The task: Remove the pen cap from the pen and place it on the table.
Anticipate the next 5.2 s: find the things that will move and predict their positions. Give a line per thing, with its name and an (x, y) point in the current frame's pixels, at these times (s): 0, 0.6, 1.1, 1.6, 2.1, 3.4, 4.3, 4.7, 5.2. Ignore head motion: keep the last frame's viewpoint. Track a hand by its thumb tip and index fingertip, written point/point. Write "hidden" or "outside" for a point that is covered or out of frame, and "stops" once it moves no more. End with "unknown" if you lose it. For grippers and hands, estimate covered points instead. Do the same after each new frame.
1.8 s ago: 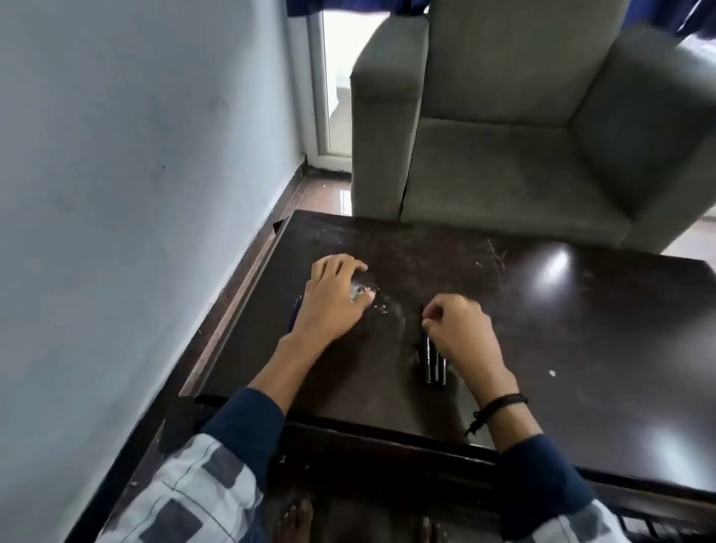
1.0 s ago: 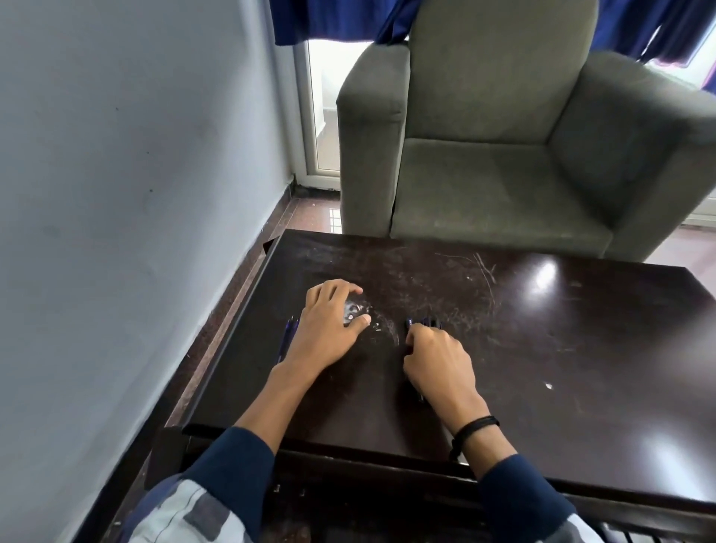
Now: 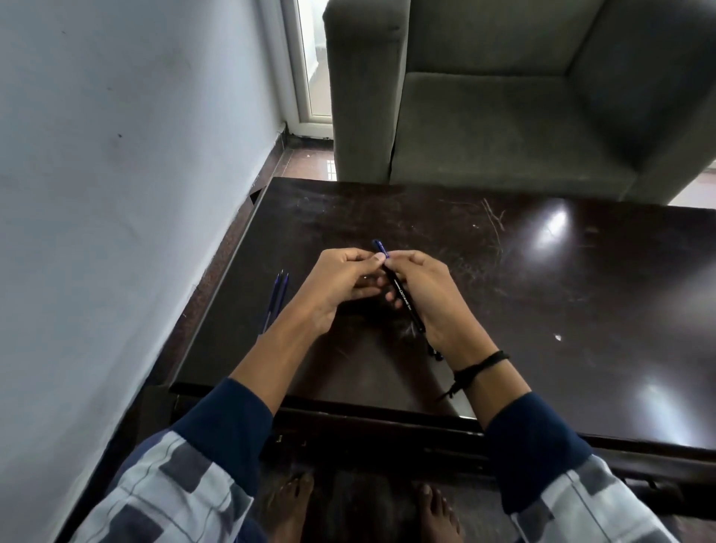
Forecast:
black pen barrel: (407, 302) (395, 292) (414, 319) (388, 298) (343, 237) stops
black pen cap: (381, 252) (369, 258) (336, 240) (338, 271) (339, 300) stops
black and blue pen tip section: hidden hidden (380, 267) (408, 253) (387, 249) (376, 255) stops
left hand: (382, 256)/(388, 264) (372, 252)/(381, 259) (341, 230)/(344, 242) (358, 300)/(343, 288) (357, 239)/(345, 230) (353, 241)/(356, 241) stops
right hand: (388, 263)/(381, 262) (383, 271)/(377, 269) (383, 271)/(374, 263) (398, 255)/(399, 254) (389, 249)/(389, 248) (384, 253)/(385, 256) (383, 246)/(381, 254) (382, 251)/(382, 255) (383, 255)/(380, 260)

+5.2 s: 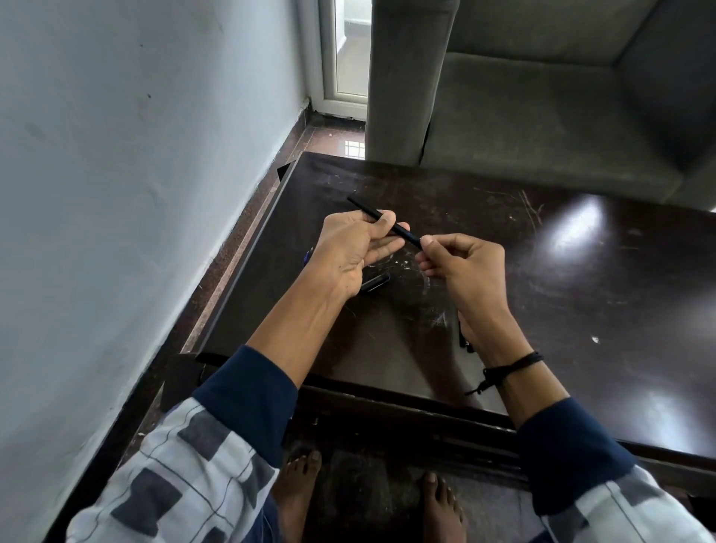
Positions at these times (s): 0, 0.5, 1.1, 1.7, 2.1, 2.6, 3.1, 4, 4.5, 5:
right hand: (424, 240)/(421, 244) (419, 243)/(421, 239) (428, 235)/(424, 241) (419, 236)/(423, 238) (423, 233)/(427, 238) (424, 232)/(421, 246) (423, 240)/(422, 246) (417, 240)/(424, 238) (427, 228)/(425, 234) (428, 226)/(421, 240)

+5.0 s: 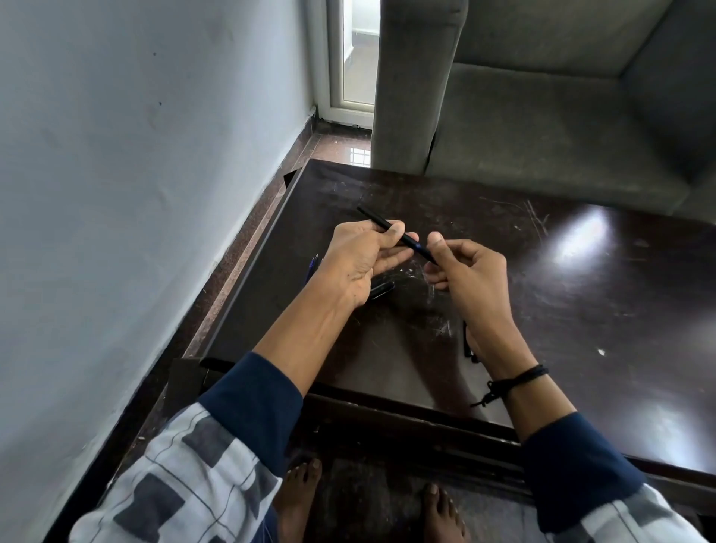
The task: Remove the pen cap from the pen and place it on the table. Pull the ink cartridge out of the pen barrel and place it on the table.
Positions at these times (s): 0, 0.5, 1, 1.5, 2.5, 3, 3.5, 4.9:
black pen barrel: (386, 225) (388, 226) (386, 226) (386, 225) (337, 202) (349, 209) (378, 227) (334, 200)
black and blue pen tip section: (425, 253) (421, 251) (420, 248) (417, 247) (424, 275) (423, 287) (422, 297) (422, 297)
blue ink cartridge: hidden hidden hidden hidden (388, 226) (400, 234) (428, 250) (461, 230)
left hand: (400, 232)/(404, 232) (402, 235)/(405, 232) (401, 233)/(404, 232) (401, 233)/(404, 231) (351, 205)/(355, 204) (366, 212)/(368, 211) (395, 233)/(397, 230) (352, 205)/(353, 205)
right hand: (433, 236)/(427, 250) (433, 243)/(427, 251) (425, 250)/(428, 248) (419, 252)/(423, 246) (424, 282)/(422, 275) (410, 304)/(408, 283) (418, 255)/(419, 243) (463, 227)/(457, 228)

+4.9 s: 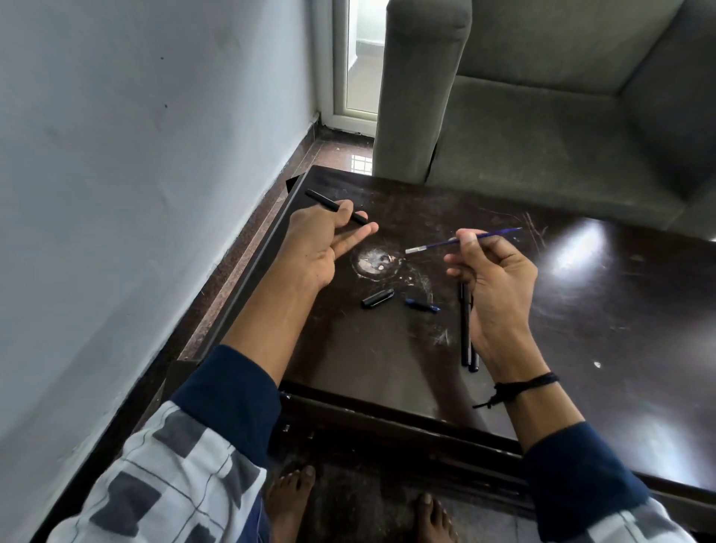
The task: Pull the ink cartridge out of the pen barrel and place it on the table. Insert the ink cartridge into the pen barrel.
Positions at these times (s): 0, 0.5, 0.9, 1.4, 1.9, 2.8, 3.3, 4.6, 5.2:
black pen barrel: (337, 207) (309, 196) (310, 200) (308, 201) (312, 202) (315, 201) (306, 197) (333, 205) (357, 219)
blue ink cartridge: (461, 240) (384, 285) (321, 310) (333, 307) (378, 303) (478, 322) stops
blue ink cartridge: hidden (309, 301) (309, 301) (309, 301) (309, 301) (309, 301) (309, 301) (382, 253) (398, 256)
left hand: (354, 212)/(355, 213) (326, 197)/(328, 198) (328, 201)/(327, 200) (323, 201)/(323, 201) (329, 202)/(329, 203) (330, 203)/(331, 204) (322, 197)/(322, 198) (349, 209)/(351, 208) (372, 227)/(375, 225)
right hand: (463, 237)/(457, 238) (383, 272)/(383, 279) (319, 295)/(325, 295) (335, 296)/(340, 300) (377, 295)/(381, 288) (509, 288)/(495, 295) (397, 288)/(390, 283) (379, 253)/(371, 250) (399, 254)/(394, 250)

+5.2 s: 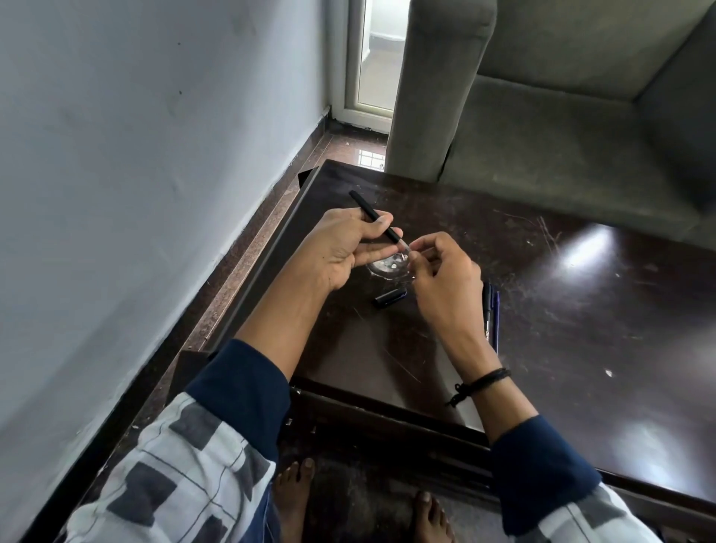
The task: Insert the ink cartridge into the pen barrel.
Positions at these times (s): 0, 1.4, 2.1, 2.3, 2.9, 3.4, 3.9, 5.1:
black pen barrel: (375, 216) (373, 218) (361, 211) (361, 211) (364, 212) (381, 219) (386, 223) (386, 226)
black and blue pen tip section: (432, 306) (432, 306) (426, 303) (426, 304) (427, 261) (417, 255) (419, 253) (425, 252)
blue ink cartridge: (414, 255) (410, 250) (402, 243) (401, 242) (407, 247) hidden hidden hidden
left hand: (390, 225)/(392, 223) (386, 224)/(390, 224) (375, 214)/(378, 215) (374, 214)/(378, 214) (376, 216)/(381, 214) (394, 228)/(397, 227) (402, 231)/(402, 231) (402, 235)/(406, 234)
right hand: (415, 253)/(411, 249) (420, 257)/(416, 262) (427, 309)/(431, 297) (435, 305)/(426, 299) (428, 265)/(423, 261) (418, 260)/(416, 250) (419, 259)/(419, 253) (421, 256)/(424, 250)

